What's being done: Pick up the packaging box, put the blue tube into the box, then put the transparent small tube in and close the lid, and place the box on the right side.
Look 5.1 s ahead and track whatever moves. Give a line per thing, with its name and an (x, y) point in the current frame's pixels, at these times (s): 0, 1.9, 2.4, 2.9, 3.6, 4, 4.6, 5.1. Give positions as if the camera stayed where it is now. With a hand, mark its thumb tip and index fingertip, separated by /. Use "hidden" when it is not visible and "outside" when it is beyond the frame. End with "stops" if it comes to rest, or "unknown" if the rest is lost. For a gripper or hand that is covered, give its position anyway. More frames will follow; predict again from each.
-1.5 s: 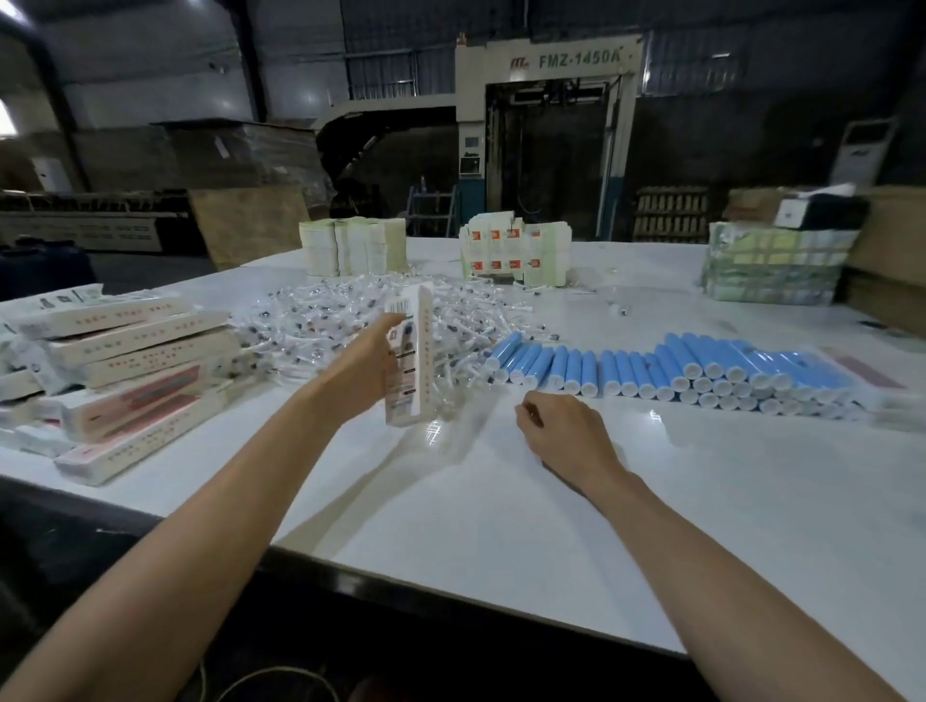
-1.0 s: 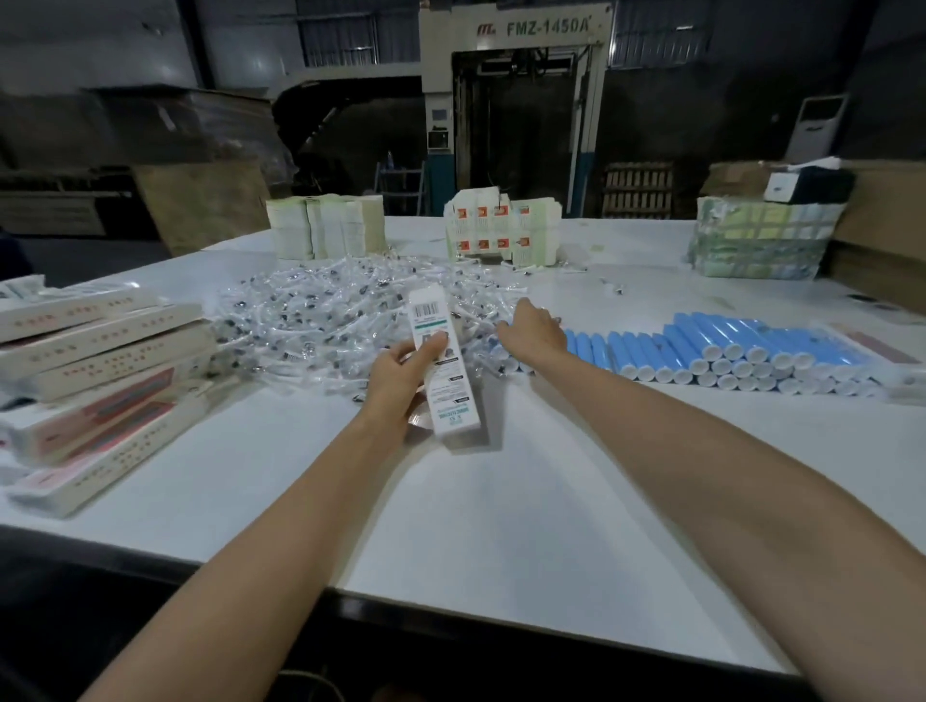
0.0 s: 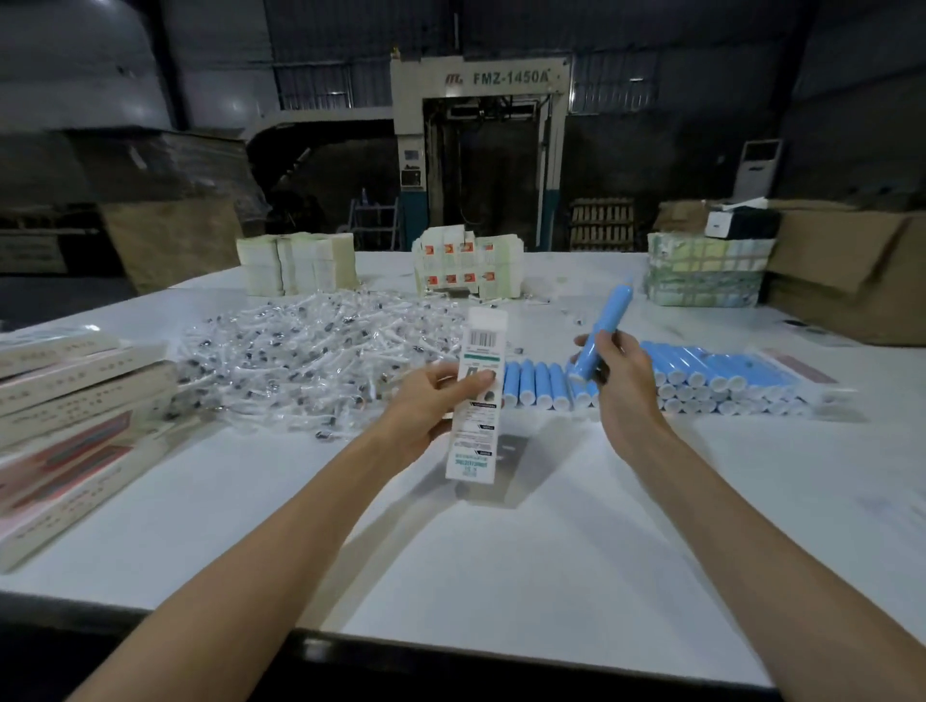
white and pink packaging box: (477, 398) (524, 429) (520, 446) (524, 423) (528, 425) (526, 426) (532, 439) (540, 464)
small transparent wrapped tube: hidden (394, 404) (462, 324) (548, 303) (532, 331) hidden hidden hidden
left hand: (488, 379)/(487, 371) (509, 426)/(506, 414) (517, 417)/(522, 409) (539, 399)/(531, 379) (540, 396)/(534, 377) (540, 398)/(531, 375) (529, 385)/(516, 346) (548, 405)/(544, 377)
right hand: (601, 334)/(586, 337) (414, 402)/(401, 407) (452, 331)/(460, 267) (548, 300)/(565, 276) (535, 334)/(543, 318) (562, 341)/(567, 320) (551, 373)/(540, 364) (568, 369)/(567, 365)

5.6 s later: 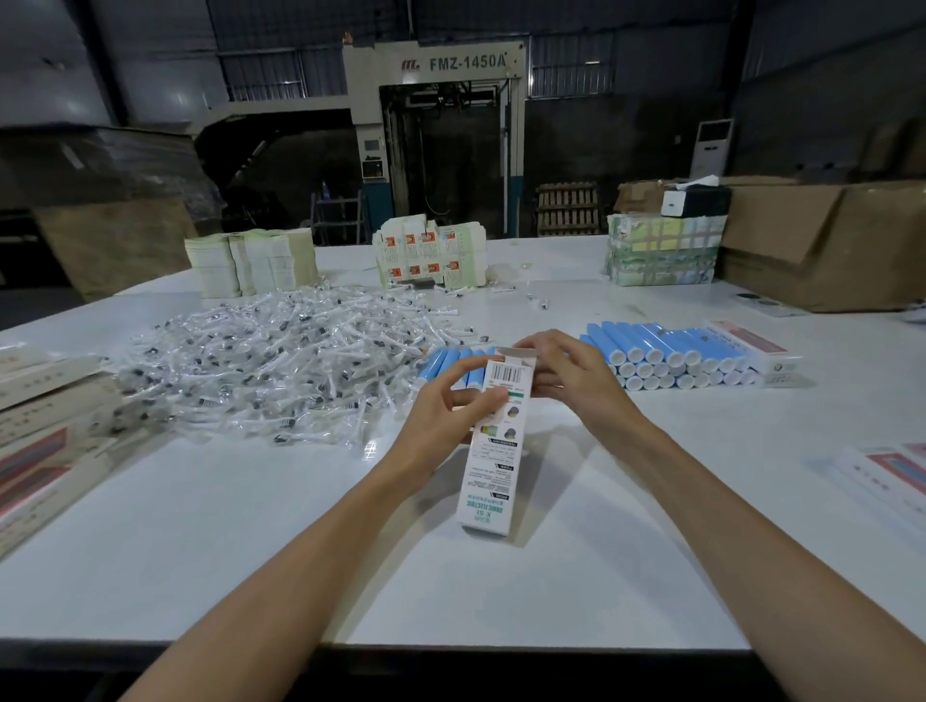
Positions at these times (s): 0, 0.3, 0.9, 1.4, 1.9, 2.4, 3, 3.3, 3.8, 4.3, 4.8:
white and pink packaging box: (496, 443) (497, 445) (498, 450) (492, 447) (497, 424) (517, 405) outside outside outside hidden hidden
left hand: (503, 385)/(497, 355) (507, 384)/(489, 357) (510, 396)/(490, 351) (501, 389)/(489, 354) (488, 378)/(476, 354) (485, 383)/(472, 339) (494, 430)/(515, 419) (491, 431)/(515, 429) (493, 418)/(495, 424) (466, 398)/(454, 416) (115, 384)/(96, 360)
right hand: (534, 338)/(517, 355) (525, 343)/(516, 352) (521, 363)/(515, 366) (509, 374)/(500, 366) (508, 361)/(499, 351) (518, 358)/(499, 372) (894, 420)/outside (925, 475)/outside (680, 389)/(679, 385) (473, 409)/(480, 418) (480, 407)/(496, 429)

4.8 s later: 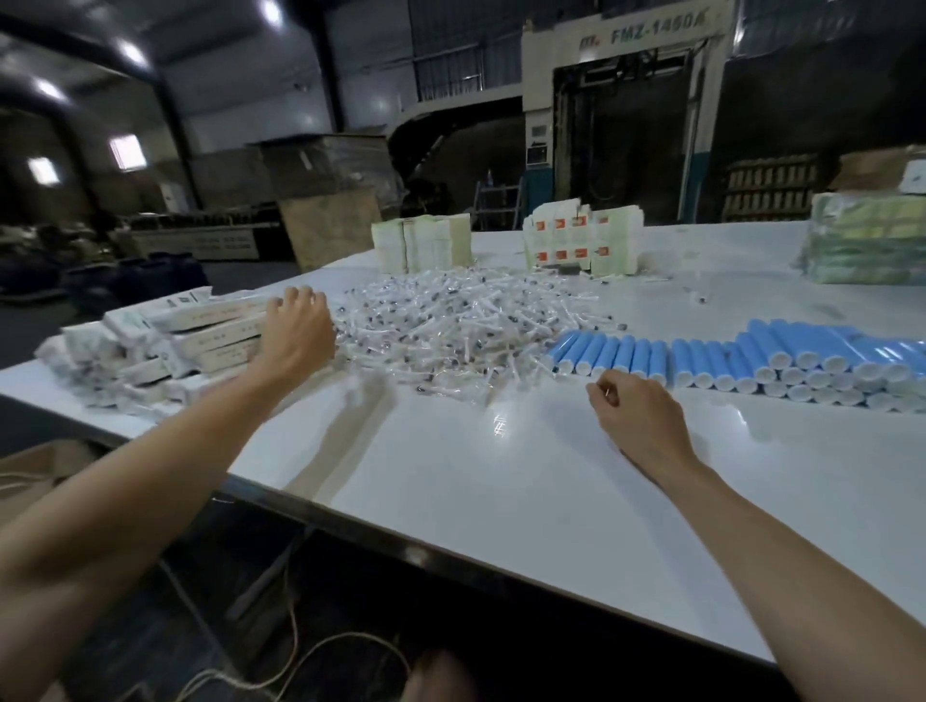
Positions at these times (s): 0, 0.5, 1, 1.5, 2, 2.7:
white and pink packaging box: (231, 331) (280, 325) (520, 360) (578, 408) (550, 385) (550, 386)
left hand: (317, 327)/(308, 308) (308, 323)/(283, 317) (534, 378)/(510, 354) (619, 376)/(599, 381) (578, 352)/(566, 355) (581, 360)/(567, 352)
right hand: (597, 387)/(611, 410) (596, 385)/(607, 407) (588, 351)/(574, 373) (620, 358)/(613, 370) (739, 329)/(755, 321) (751, 352)/(753, 347)

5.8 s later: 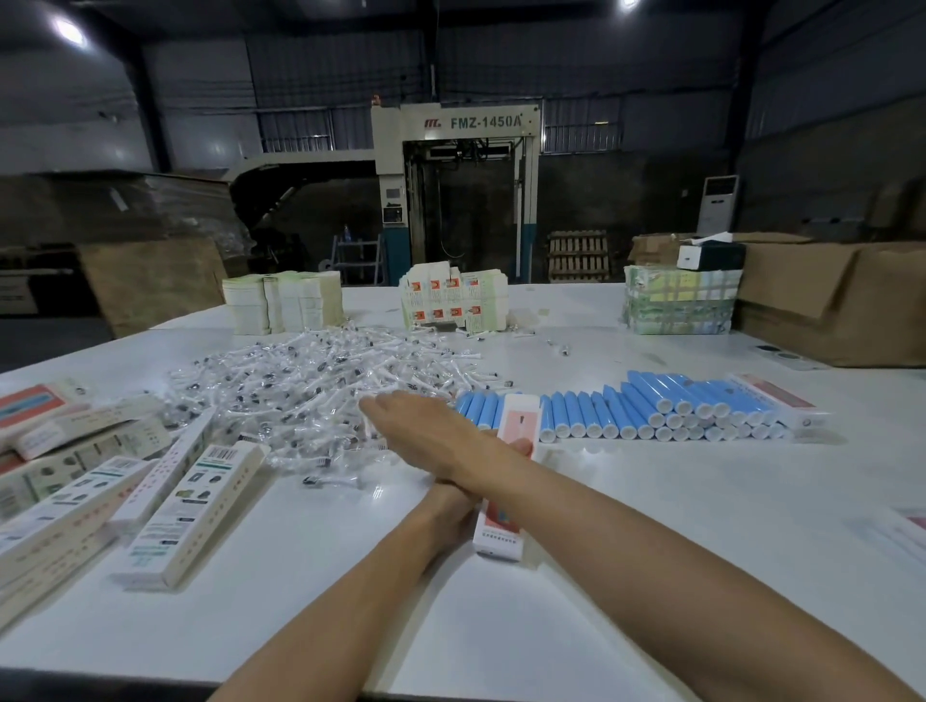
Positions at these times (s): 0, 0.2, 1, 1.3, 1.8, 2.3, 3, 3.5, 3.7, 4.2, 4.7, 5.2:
white and pink packaging box: hidden (508, 491) (516, 469) (511, 469) (520, 468) (524, 489) (535, 508) (535, 497) (537, 499) (538, 504) (529, 508) (531, 502)
small transparent wrapped tube: (370, 426) (460, 376) (520, 379) hidden hidden hidden hidden hidden hidden hidden hidden hidden
right hand: (389, 422)/(372, 410) (458, 371)/(445, 339) (516, 377)/(515, 371) (525, 375)/(518, 367) (536, 408)/(528, 380) (537, 418)/(527, 414) (557, 412)/(544, 409) (548, 402)/(536, 406) (551, 404)/(542, 406) (560, 401)/(548, 403) (548, 416)/(539, 418) (555, 418)/(546, 416)

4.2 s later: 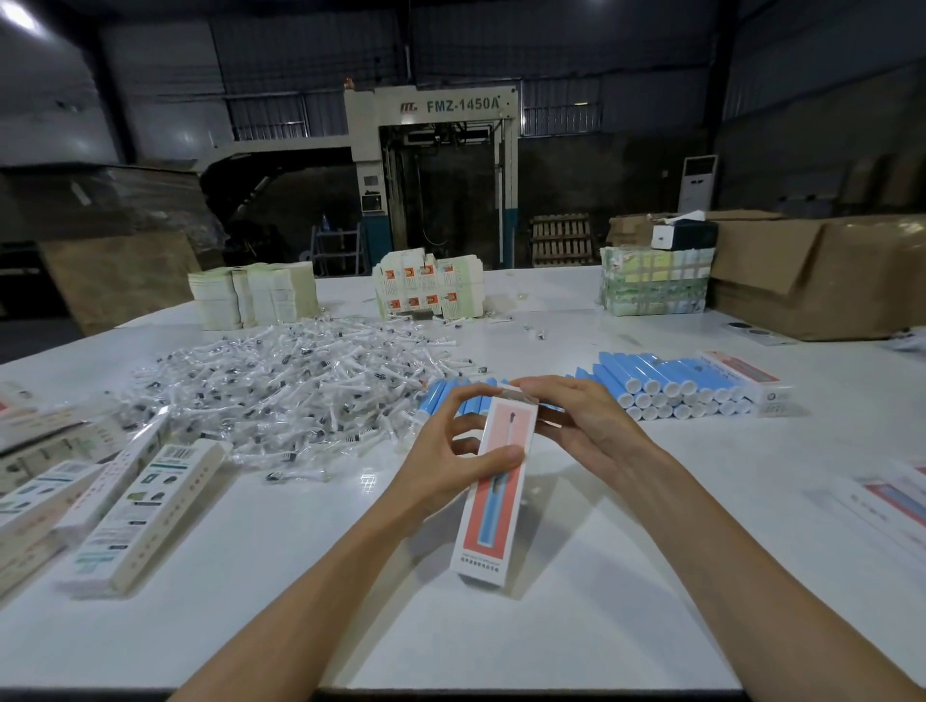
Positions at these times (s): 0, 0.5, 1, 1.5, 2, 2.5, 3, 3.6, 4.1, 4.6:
white and pink packaging box: (495, 489) (487, 493) (488, 488) (481, 470) (490, 463) (583, 441) outside outside hidden hidden
left hand: (520, 440)/(492, 384) (515, 446)/(495, 400) (515, 439)/(487, 377) (498, 420)/(475, 375) (484, 417)/(449, 394) (560, 425)/(537, 403) (562, 481)/(582, 459) (550, 481)/(573, 472) (458, 438)/(456, 426) (223, 472)/(155, 478)
right hand: (521, 385)/(510, 387) (510, 401)/(502, 403) (517, 402)/(508, 401) (497, 399)/(489, 380) (474, 416)/(483, 383) (579, 462)/(585, 415) outside (788, 422)/(793, 416) (489, 432)/(482, 437) (504, 440)/(487, 443)

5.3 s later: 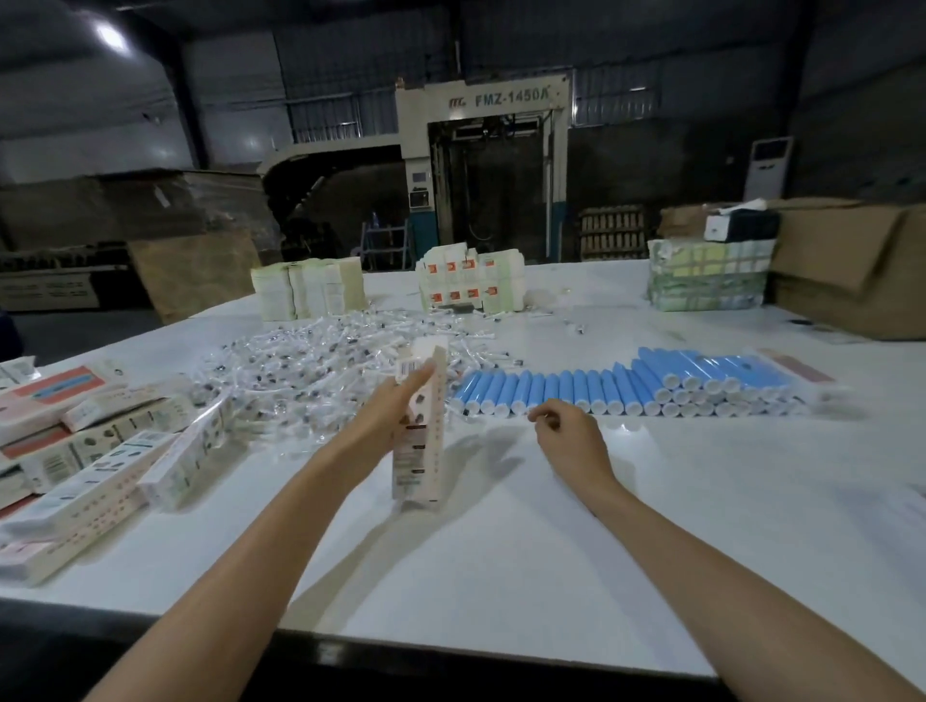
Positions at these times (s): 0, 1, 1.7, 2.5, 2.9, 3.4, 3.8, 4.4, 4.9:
white and pink packaging box: (420, 426) (478, 433) (487, 437) (486, 444) (491, 444) (499, 444) stops
blue tube: (625, 388) (592, 398) (526, 287) hidden hidden hidden hidden hidden hidden
small transparent wrapped tube: hidden hidden hidden hidden (322, 452) (383, 376) (552, 308) (529, 332) hidden
left hand: (433, 367)/(438, 388) (486, 395)/(492, 400) (514, 398)/(503, 376) (508, 406)/(508, 403) unknown
right hand: (545, 420)/(531, 419) (612, 430)/(609, 414) (514, 294)/(545, 262) (487, 336)/(484, 320) (356, 446)/(349, 456) (375, 397)/(357, 323) (549, 305)/(560, 265) (521, 343)/(532, 318) (522, 371)/(522, 334)

